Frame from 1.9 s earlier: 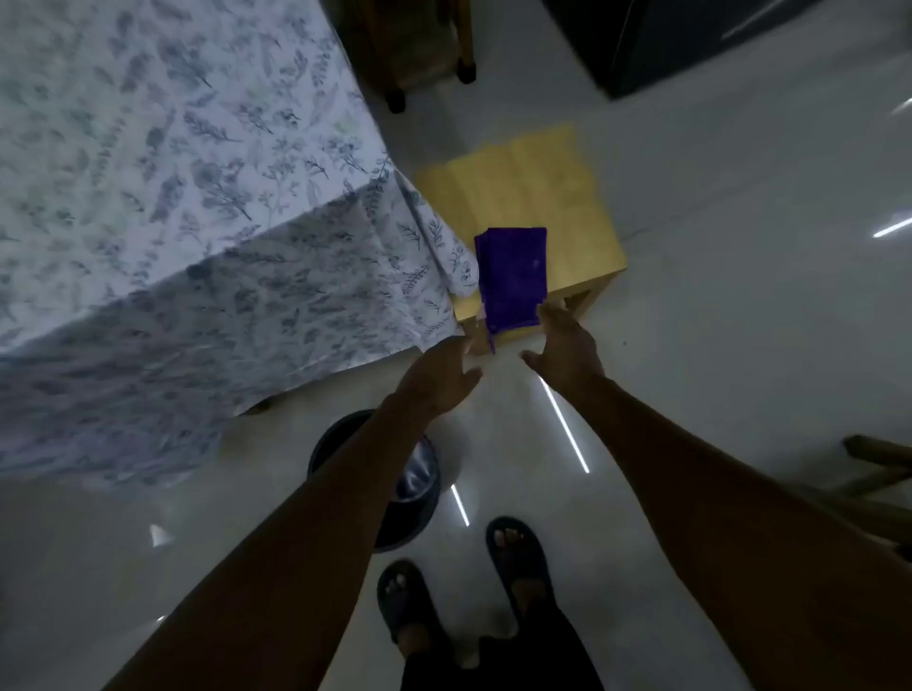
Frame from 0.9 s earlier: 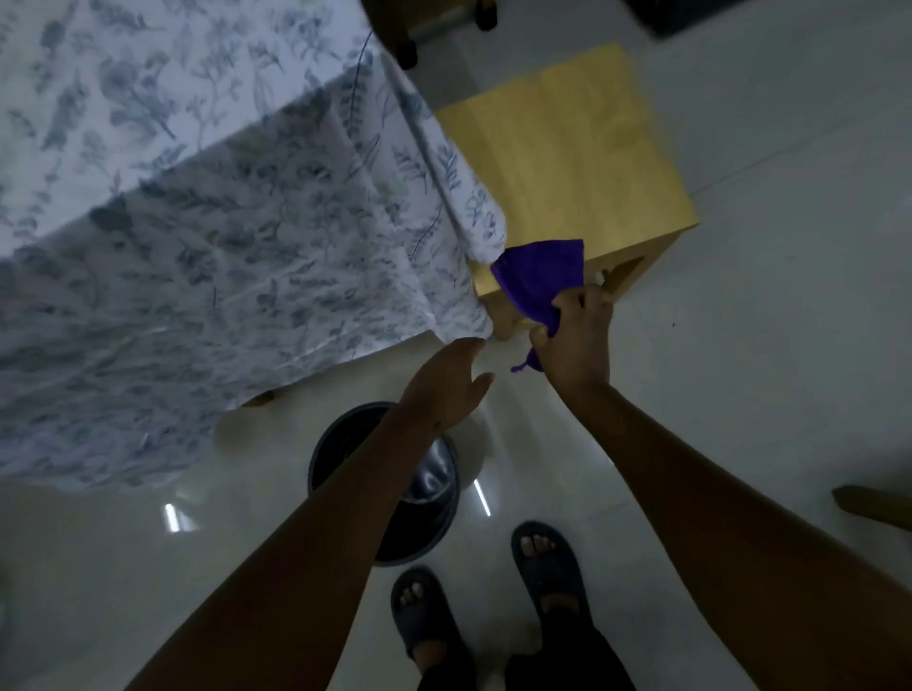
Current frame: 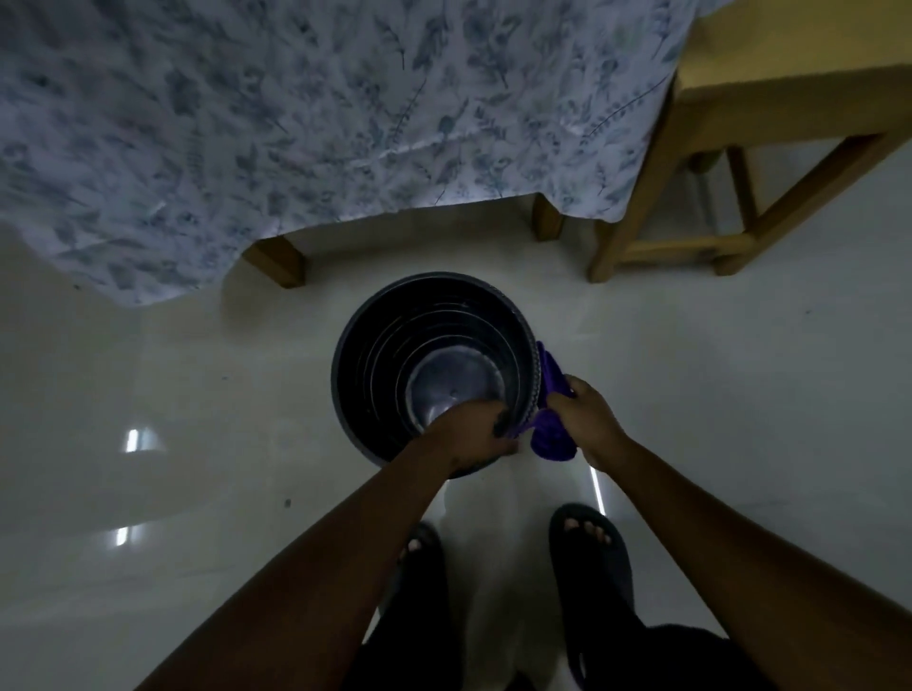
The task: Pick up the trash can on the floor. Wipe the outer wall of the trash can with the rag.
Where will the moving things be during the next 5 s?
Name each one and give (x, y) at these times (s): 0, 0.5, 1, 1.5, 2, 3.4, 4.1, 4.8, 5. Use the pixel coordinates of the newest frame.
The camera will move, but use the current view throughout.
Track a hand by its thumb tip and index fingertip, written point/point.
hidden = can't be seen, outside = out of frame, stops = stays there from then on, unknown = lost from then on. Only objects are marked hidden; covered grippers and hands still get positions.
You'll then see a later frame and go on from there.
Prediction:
purple rag: (551, 402) (547, 357) (490, 365) (497, 390) (500, 408) (512, 411) (496, 394) (515, 375) (496, 394)
black plastic trash can: (436, 373) (446, 369) (480, 413) (479, 414) (483, 418) (486, 414) (484, 397) (490, 383) (484, 390)
left hand: (514, 446)/(504, 425) (431, 335)/(435, 342) (424, 356)/(432, 367) (441, 360)/(427, 375) (433, 362)/(426, 369) (437, 352)/(427, 359) (435, 343)/(431, 352) (425, 346)/(429, 368) (427, 332)/(430, 357)
right hand: (549, 403)/(541, 389) (548, 359)/(541, 340) (489, 398)/(505, 359) (500, 364)/(510, 339) (497, 395)/(502, 362) (504, 398)/(518, 361) (481, 394)/(482, 356) (510, 345)/(515, 317) (482, 410)/(471, 372)

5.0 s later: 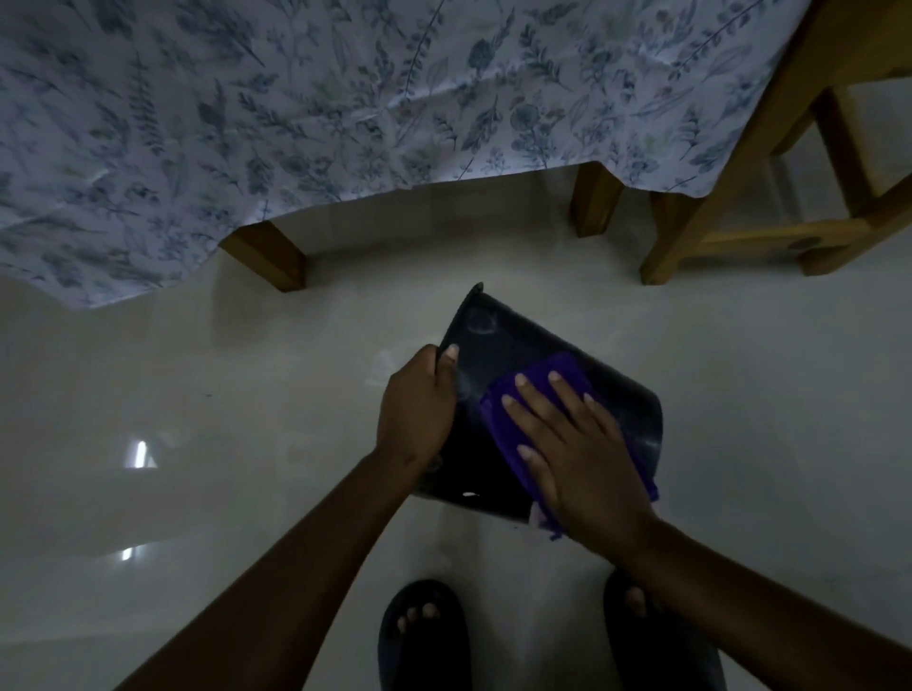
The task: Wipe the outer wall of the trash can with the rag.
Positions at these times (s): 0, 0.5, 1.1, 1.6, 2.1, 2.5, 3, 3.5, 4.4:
purple rag: (553, 430) (553, 422) (550, 408) (553, 412) (556, 420) (555, 420) (537, 427) (536, 437) (547, 409)
black plastic trash can: (527, 419) (531, 421) (520, 434) (520, 438) (518, 440) (518, 449) (510, 454) (512, 462) (524, 421)
left hand: (452, 341)/(456, 375) (451, 331)/(451, 365) (447, 335)/(449, 369) (443, 339)/(444, 373) (445, 340)/(447, 377) (444, 343)/(445, 378) (436, 345)/(438, 378) (431, 354)/(433, 389) (451, 345)/(453, 370)
right hand: (527, 449)/(511, 396) (515, 437)/(513, 378) (534, 357)/(545, 325) (540, 367)/(555, 335) (549, 374)/(558, 343) (544, 359)/(543, 335) (520, 386)/(523, 351) (505, 408)/(511, 366) (526, 380)/(535, 335)

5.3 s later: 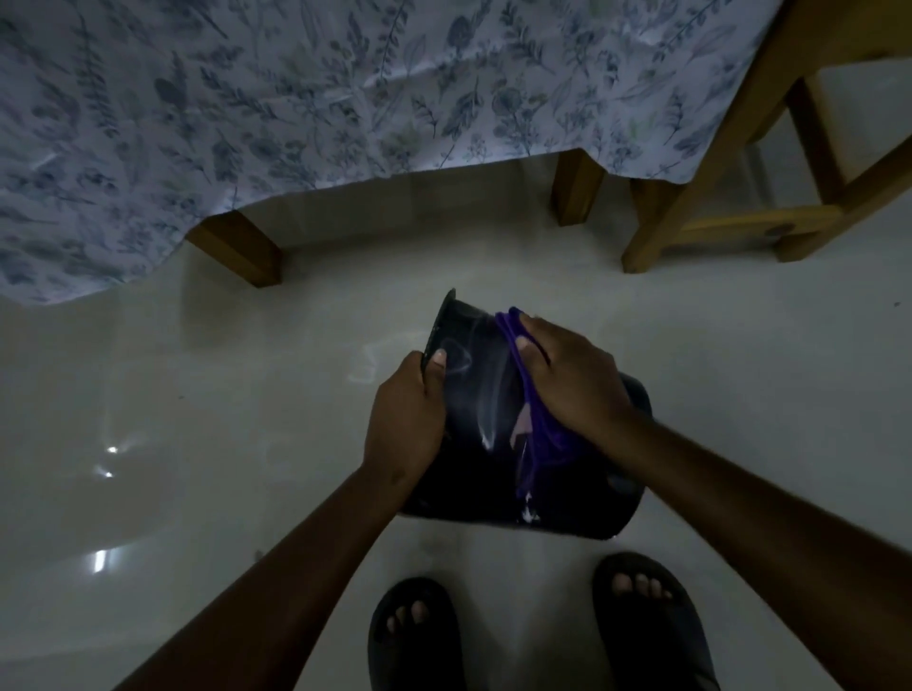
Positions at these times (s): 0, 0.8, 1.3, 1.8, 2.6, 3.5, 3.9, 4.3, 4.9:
purple rag: (537, 402) (518, 414) (519, 406) (512, 405) (519, 429) (552, 440) (528, 421) (521, 418) (515, 427)
black plastic trash can: (513, 426) (509, 434) (508, 439) (506, 437) (511, 432) (512, 441) (507, 447) stops
left hand: (434, 346)/(439, 374) (432, 353)/(438, 383) (432, 356)/(439, 382) (425, 345)/(443, 374) (433, 339)/(439, 367) (433, 348)/(437, 370) (430, 358)/(435, 385) (428, 365)/(435, 390) (428, 366)/(434, 392)
right hand: (523, 336)/(528, 312) (495, 372)/(492, 332) (498, 349)/(496, 316) (500, 358)/(498, 322) (484, 429)/(487, 371) (512, 436)/(505, 384) (505, 383)/(496, 348) (499, 355)/(488, 324) (496, 385)/(489, 345)

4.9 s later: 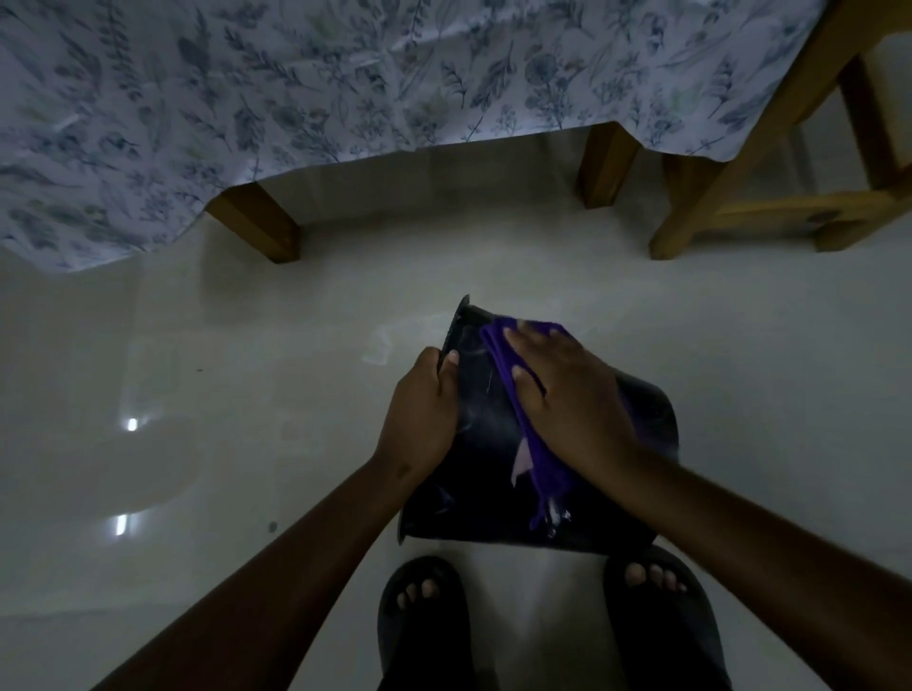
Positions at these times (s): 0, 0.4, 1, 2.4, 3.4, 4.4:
purple rag: (536, 413) (537, 411) (546, 412) (574, 437) (578, 402) (570, 424)
black plastic trash can: (527, 437) (529, 439) (526, 441) (536, 440) (550, 409) (544, 406)
left hand: (450, 346)/(455, 374) (452, 346)/(456, 374) (449, 352)/(454, 380) (477, 345)/(476, 355) (467, 348)/(466, 354) (481, 306)/(475, 331)
right hand: (518, 370)/(512, 328) (519, 367)/(511, 326) (523, 352)/(521, 317) (532, 425)/(527, 369) (546, 377)/(548, 328) (531, 429)/(525, 374)

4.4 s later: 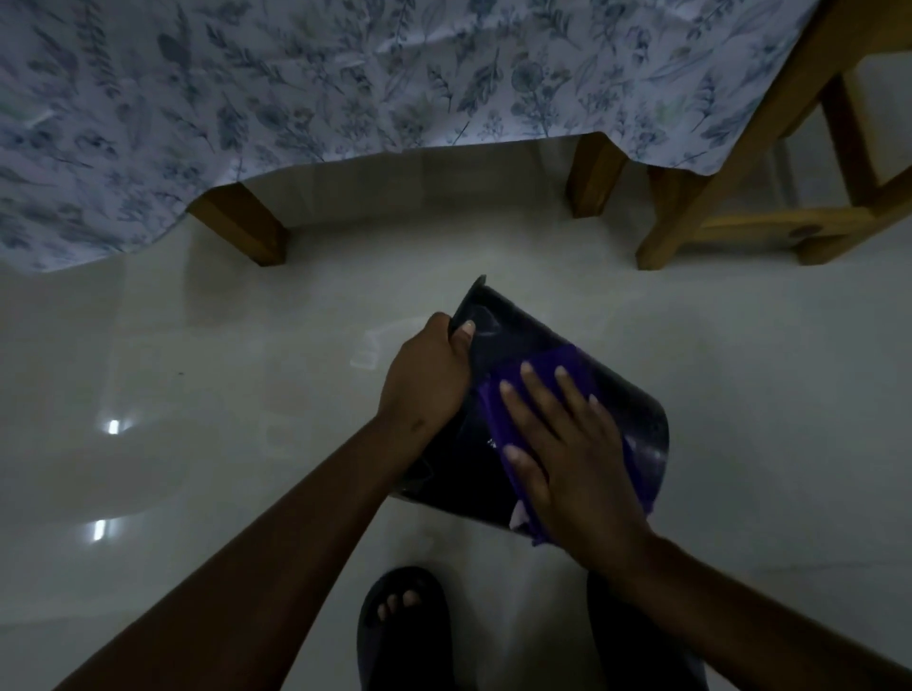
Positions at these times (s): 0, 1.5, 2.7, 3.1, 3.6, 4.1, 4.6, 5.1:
purple rag: (553, 435) (537, 452) (525, 431) (561, 404) (564, 411) (554, 417) (551, 409) (559, 409)
black plastic trash can: (527, 416) (508, 452) (503, 463) (518, 428) (524, 419) (520, 415) (520, 413) (524, 405)
left hand: (465, 314)/(459, 339) (440, 334)/(446, 358) (437, 348)/(442, 377) (454, 361)/(456, 365) (452, 339)/(452, 355) (455, 329)/(452, 342) (452, 324)/(450, 338) (453, 308)/(454, 319)
right hand: (514, 439)/(509, 383) (502, 443)/(498, 389) (483, 423)/(484, 361) (524, 366)/(527, 321) (516, 394)/(525, 341) (512, 405)/(513, 350) (512, 384)/(509, 335) (517, 404)/(510, 351)

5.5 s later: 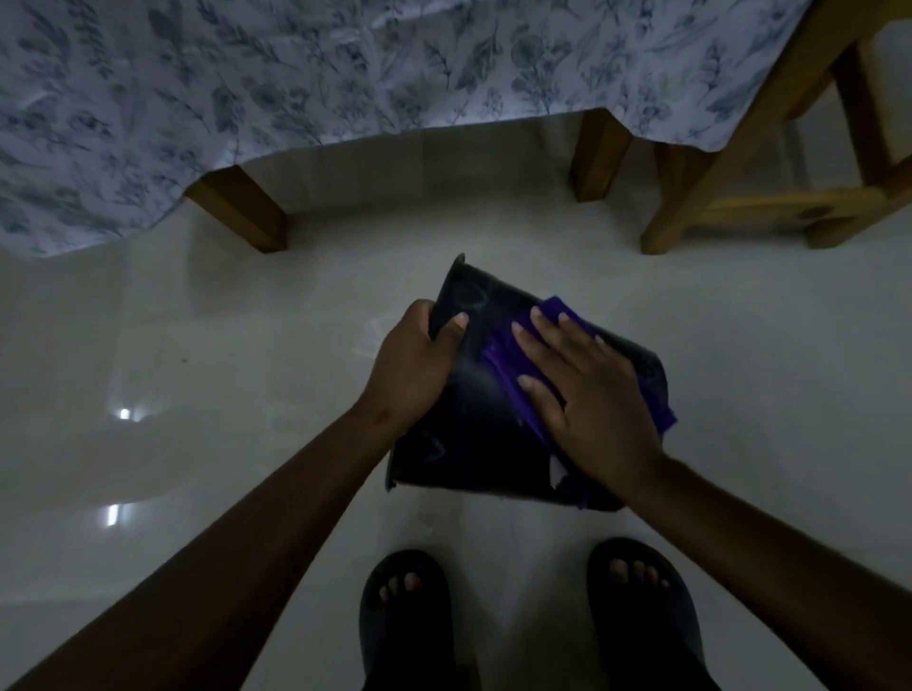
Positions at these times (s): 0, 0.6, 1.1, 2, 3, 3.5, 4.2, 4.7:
purple rag: (566, 390) (559, 383) (556, 399) (549, 439) (560, 402) (555, 381) (537, 400) (532, 371)
left hand: (456, 309)/(451, 323) (442, 310)/(446, 337) (444, 305)/(444, 335) (428, 322)/(434, 351) (427, 328)/(435, 362) (417, 346)/(427, 379) (423, 325)/(438, 355) (419, 351)/(438, 372)
right hand: (526, 376)/(521, 326) (521, 334)/(523, 292) (517, 378)/(515, 328) (495, 473)/(501, 403) (513, 396)/(513, 343) (522, 334)/(528, 300) (493, 430)/(510, 358) (499, 322)/(507, 278)

